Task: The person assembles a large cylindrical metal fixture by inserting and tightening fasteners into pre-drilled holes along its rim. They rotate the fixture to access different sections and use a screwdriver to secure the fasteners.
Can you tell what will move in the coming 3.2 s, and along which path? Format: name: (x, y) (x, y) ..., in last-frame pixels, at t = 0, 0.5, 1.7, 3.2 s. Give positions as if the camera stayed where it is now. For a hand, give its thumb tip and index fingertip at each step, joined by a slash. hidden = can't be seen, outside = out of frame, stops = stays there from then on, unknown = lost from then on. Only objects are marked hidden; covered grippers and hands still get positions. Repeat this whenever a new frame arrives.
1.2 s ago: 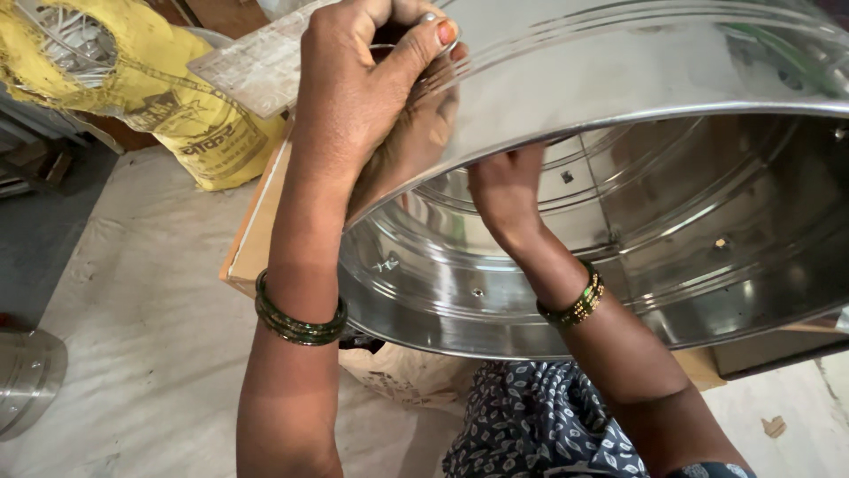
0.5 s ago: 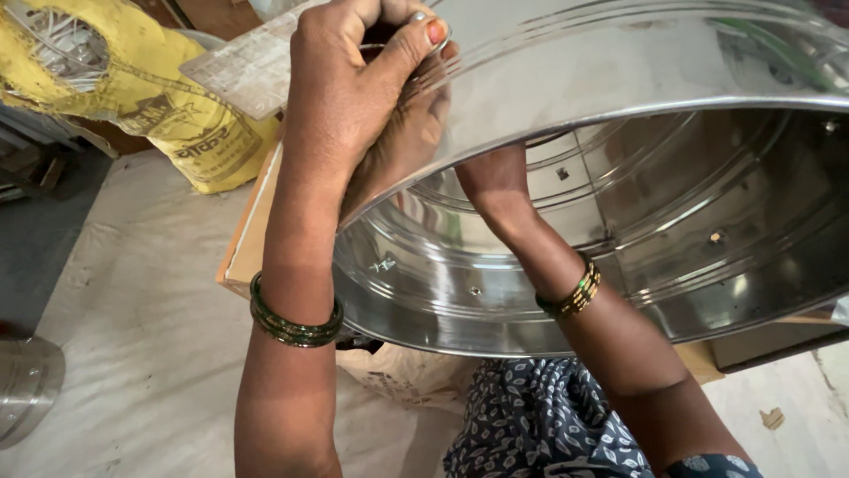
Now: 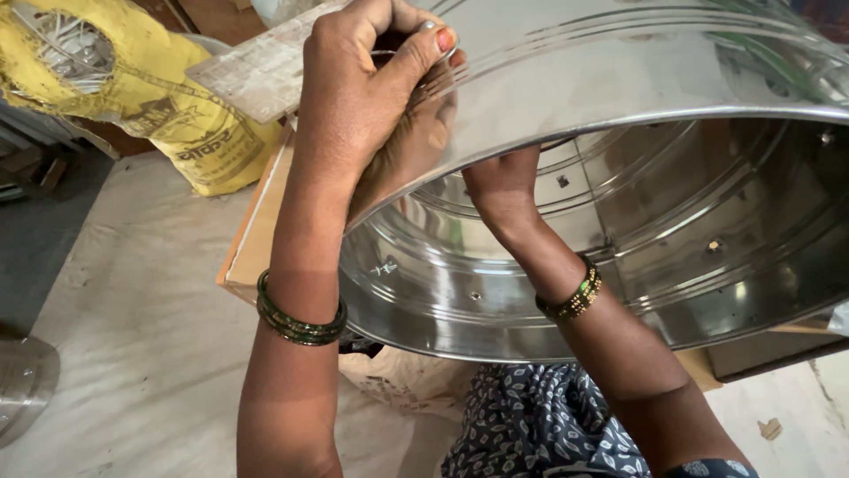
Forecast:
small metal fitting with bolt: (428, 25) (428, 26) (429, 23) (436, 42)
right hand: (463, 121)/(462, 113) (465, 123)/(467, 109) (480, 108)/(471, 99) (469, 84)/(464, 86)

